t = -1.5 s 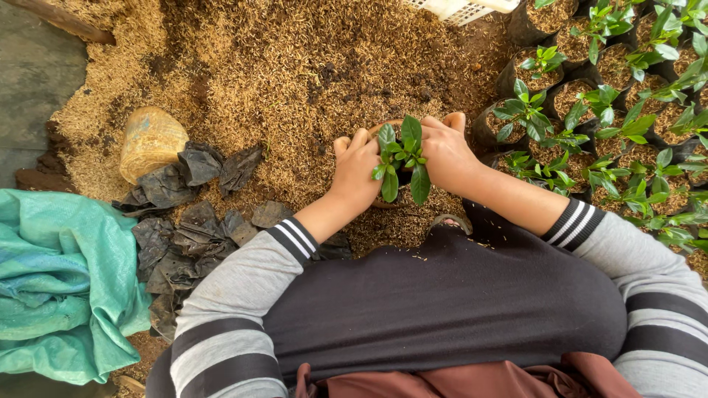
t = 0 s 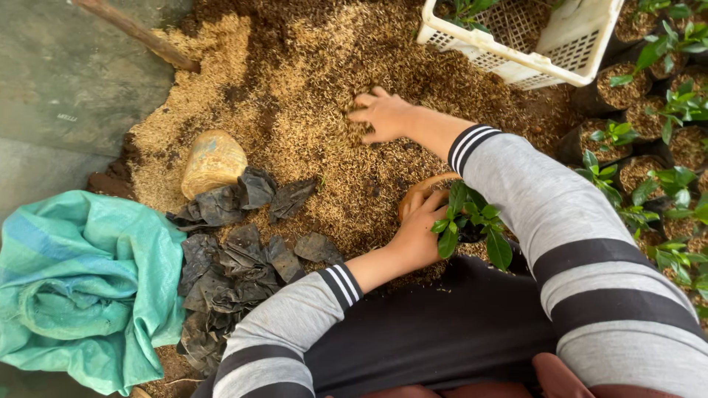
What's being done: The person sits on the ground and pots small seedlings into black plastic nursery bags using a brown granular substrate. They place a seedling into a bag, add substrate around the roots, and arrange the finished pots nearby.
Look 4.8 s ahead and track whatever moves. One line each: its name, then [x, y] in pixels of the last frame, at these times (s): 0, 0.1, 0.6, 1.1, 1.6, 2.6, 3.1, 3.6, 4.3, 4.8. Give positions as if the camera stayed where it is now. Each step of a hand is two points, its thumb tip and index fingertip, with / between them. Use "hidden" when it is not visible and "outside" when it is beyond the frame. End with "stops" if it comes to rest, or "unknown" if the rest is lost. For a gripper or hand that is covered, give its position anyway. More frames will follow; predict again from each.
small pale twig: hidden hidden hidden hidden hidden hidden [517, 175] [529, 155] stops
left hand: [455, 238]/[465, 211] [459, 239]/[469, 209] [472, 236]/[475, 209] [466, 230]/[470, 222] [455, 231]/[444, 202] [461, 227]/[464, 218] [462, 231]/[466, 218] [442, 233]/[443, 217] [450, 231]/[446, 221] [476, 226]/[460, 199]
right hand: [358, 144]/[339, 115] [373, 169]/[355, 145] [478, 145]/[487, 116] [498, 170]/[497, 144] [479, 211]/[445, 175] [499, 229]/[488, 206] [515, 192]/[506, 168] [487, 231]/[477, 221] [497, 231]/[481, 216] [417, 156]/[425, 133]

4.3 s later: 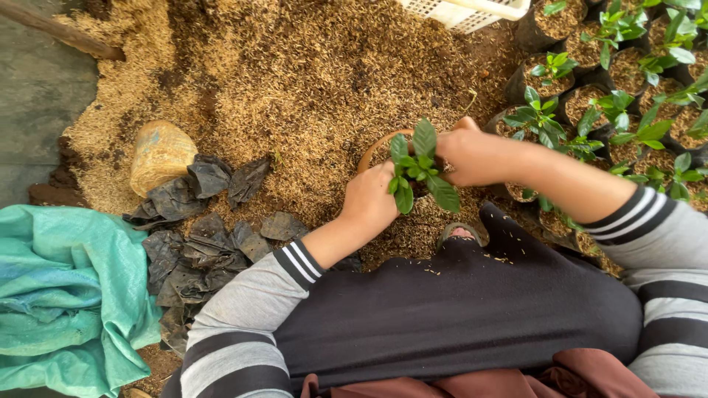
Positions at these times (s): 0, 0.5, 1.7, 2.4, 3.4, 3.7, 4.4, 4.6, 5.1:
left hand: [402, 186]/[397, 177] [424, 177]/[404, 152] [415, 183]/[413, 157] [383, 191]/[381, 173] [388, 207]/[389, 191] [387, 199]/[388, 186] [386, 197]/[391, 194] [388, 197]/[393, 193] [397, 157]/[400, 143]
right hand: [448, 179]/[431, 167] [362, 116]/[370, 91] [441, 192]/[424, 155] [438, 186]/[428, 167] [446, 200]/[436, 176] [438, 203]/[441, 183] [428, 200]/[413, 187] [431, 203]/[414, 191] [441, 176]/[433, 162]

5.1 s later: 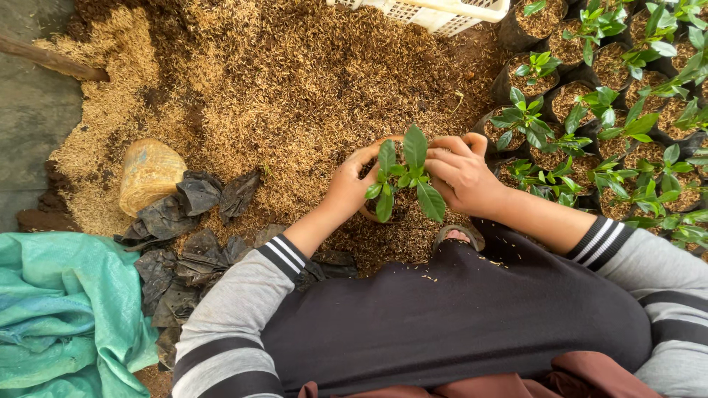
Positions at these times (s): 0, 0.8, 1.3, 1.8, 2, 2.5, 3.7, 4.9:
left hand: [386, 163]/[389, 149] [380, 191]/[383, 176] [382, 202]/[388, 188] [376, 194]/[378, 177] [381, 190]/[395, 165] [379, 200]/[378, 188] [381, 208]/[396, 197] [387, 183]/[390, 164]
right hand: [430, 180]/[422, 167] [429, 189]/[413, 175] [431, 187]/[414, 165] [439, 195]/[425, 188] [434, 172]/[427, 165] [431, 186]/[421, 176] [425, 205]/[415, 191] [427, 200]/[419, 177]

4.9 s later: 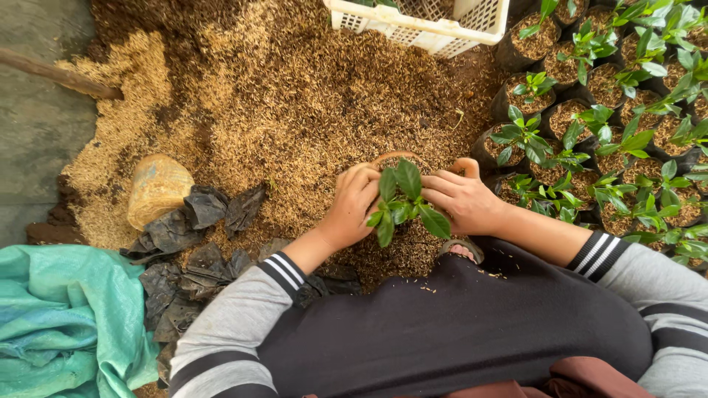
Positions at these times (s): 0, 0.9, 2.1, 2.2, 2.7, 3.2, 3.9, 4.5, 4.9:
left hand: [388, 198]/[391, 181] [382, 181]/[387, 169] [387, 209]/[390, 182] [383, 204]/[393, 181] [380, 201]/[391, 178] [383, 203]/[394, 183] [376, 221]/[381, 219] [383, 223]/[385, 212] [389, 189]/[405, 172]
right hand: [428, 215]/[420, 193] [429, 204]/[414, 188] [429, 218]/[419, 202] [430, 218]/[422, 204] [437, 213]/[424, 196] [434, 208]/[416, 180] [431, 211]/[422, 202] [454, 198]/[437, 197] [390, 151]/[383, 144]

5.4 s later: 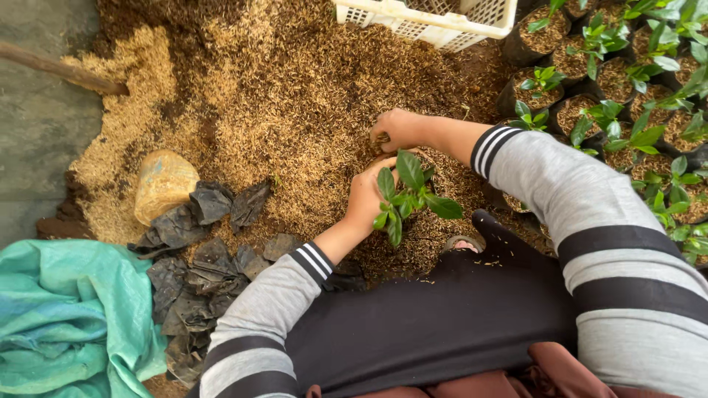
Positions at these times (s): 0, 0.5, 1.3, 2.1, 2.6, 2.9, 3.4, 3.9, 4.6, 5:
left hand: [399, 179]/[404, 167] [387, 182]/[390, 164] [385, 206]/[387, 196] [392, 184]/[400, 161] [380, 234]/[384, 210] [390, 236]/[392, 224] [388, 206]/[401, 183] [389, 223]/[395, 220] [390, 199]/[395, 177] [386, 203]/[396, 173]
right hand: [376, 155]/[363, 144] [413, 169]/[379, 164] [443, 181]/[429, 174] [440, 183]/[425, 179] [448, 216]/[429, 203] [440, 224]/[428, 207] [447, 186]/[434, 177] [435, 219]/[426, 209] [438, 204]/[430, 189] [432, 200]/[424, 176]

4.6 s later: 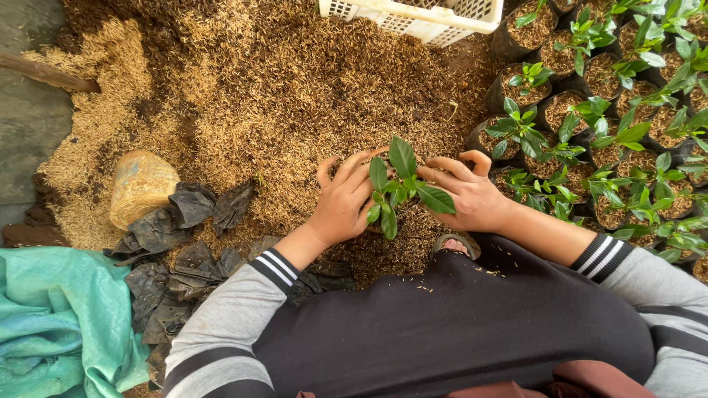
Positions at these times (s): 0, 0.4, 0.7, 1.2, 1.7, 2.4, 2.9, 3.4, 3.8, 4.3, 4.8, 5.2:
left hand: [377, 199]/[382, 176] [373, 202]/[383, 172] [382, 199]/[384, 181] [377, 198]/[388, 174] [395, 166]/[401, 156] [373, 226]/[375, 213] [373, 218]/[385, 205] [372, 200]/[385, 177] [365, 216]/[370, 211] [370, 186]/[371, 172] [382, 177]/[384, 163] [378, 200]/[377, 186]
right hand: [426, 203]/[418, 188] [420, 199]/[412, 175] [420, 200]/[408, 152] [421, 198]/[417, 179] [417, 201]/[405, 178] [425, 220]/[410, 211] [418, 215]/[407, 206] [417, 208]/[411, 190] [428, 213]/[418, 207] [420, 194]/[413, 180] [409, 200]/[402, 177] [404, 201]/[397, 181]

